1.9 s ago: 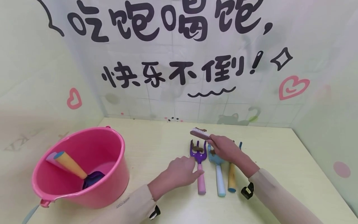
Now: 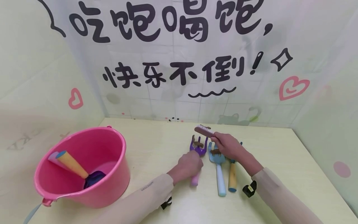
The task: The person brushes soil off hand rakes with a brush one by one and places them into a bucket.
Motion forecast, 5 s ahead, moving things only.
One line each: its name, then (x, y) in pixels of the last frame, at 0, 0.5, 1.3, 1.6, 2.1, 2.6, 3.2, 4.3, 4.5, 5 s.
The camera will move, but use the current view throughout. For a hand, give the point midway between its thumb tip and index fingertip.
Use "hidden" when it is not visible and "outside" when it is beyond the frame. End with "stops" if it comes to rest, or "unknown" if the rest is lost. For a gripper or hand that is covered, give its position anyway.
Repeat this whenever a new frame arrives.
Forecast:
pink brush with white bristles: (209, 134) (205, 135) (201, 138) (201, 137) (202, 133) (202, 130) (204, 125) (212, 121) stops
purple hand rake with pink handle: (197, 160) (194, 151) (194, 153) (194, 153) (192, 152) (192, 151) (193, 148) (183, 147) (179, 145) (160, 141)
left hand: (193, 164) (192, 153) (191, 154) (192, 154) (190, 155) (189, 154) (192, 150) (183, 150) (178, 148) (162, 145)
right hand: (207, 141) (204, 142) (200, 144) (199, 143) (199, 138) (199, 135) (204, 130) (211, 128) stops

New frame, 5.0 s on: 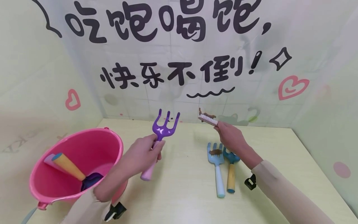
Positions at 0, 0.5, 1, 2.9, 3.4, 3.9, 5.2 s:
pink brush with white bristles: (213, 122) (213, 124) (213, 125) (212, 130) (211, 130) (212, 130) (214, 131)
purple hand rake with pink handle: (158, 142) (131, 136) (99, 135) hidden hidden (82, 182) (82, 182)
left hand: (159, 146) (135, 140) (103, 141) unknown
right hand: (211, 130) (210, 130) (211, 132) (211, 136) (209, 137) (210, 137) (212, 138)

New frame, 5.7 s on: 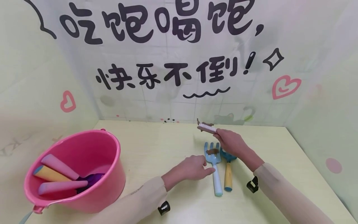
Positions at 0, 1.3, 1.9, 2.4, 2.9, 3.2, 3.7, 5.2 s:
pink brush with white bristles: (211, 130) (212, 129) (214, 130) (214, 130) (215, 129) (216, 128) (215, 125) (196, 130)
light blue hand rake: (215, 168) (215, 168) (210, 166) (204, 162) (199, 156) (197, 154) (193, 151) (183, 150)
left hand: (204, 169) (211, 169) (206, 168) (200, 163) (195, 158) (195, 155) (191, 151) (184, 148)
right hand: (210, 137) (211, 137) (213, 138) (212, 138) (213, 136) (214, 136) (212, 134) (195, 136)

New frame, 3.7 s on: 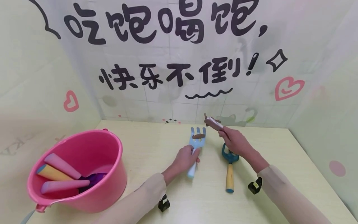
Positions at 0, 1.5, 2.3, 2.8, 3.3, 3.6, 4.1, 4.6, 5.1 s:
pink brush with white bristles: (218, 126) (198, 131) (193, 134) (194, 132) (194, 128) (195, 127) (201, 122) (207, 124) (214, 127)
light blue hand rake: (195, 152) (185, 150) (184, 150) (184, 149) (185, 147) (186, 145) (186, 145) (178, 148) (167, 147)
left hand: (193, 152) (185, 148) (184, 149) (183, 149) (185, 147) (186, 145) (186, 146) (178, 149) (167, 150)
right hand: (214, 135) (197, 137) (191, 139) (192, 137) (194, 134) (194, 130) (199, 128) (204, 132) (211, 133)

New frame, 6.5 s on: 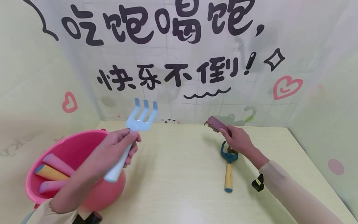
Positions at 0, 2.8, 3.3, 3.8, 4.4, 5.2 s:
light blue hand rake: (130, 137) hidden (82, 180) (70, 186) stops

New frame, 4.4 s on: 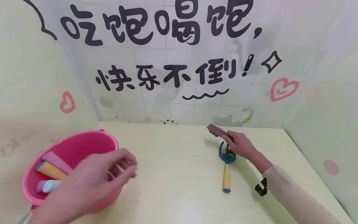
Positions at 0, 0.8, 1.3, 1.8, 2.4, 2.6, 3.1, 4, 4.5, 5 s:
pink brush with white bristles: (221, 133) (223, 131) (225, 130) (225, 129) (226, 129) (226, 129) (228, 128) (223, 127) (211, 136) (210, 137)
teal hand rake with yellow handle: (227, 166) (227, 166) (227, 166) (227, 167) (220, 163) (218, 162) (215, 159) (202, 150) (200, 150) (198, 148)
left hand: (134, 170) (207, 172) (218, 174) (221, 167) (215, 164) (215, 164) (209, 159) (201, 152) (198, 150) (195, 148)
right hand: (218, 139) (220, 138) (222, 137) (222, 137) (223, 137) (223, 137) (225, 136) (220, 136) (210, 143) (209, 142)

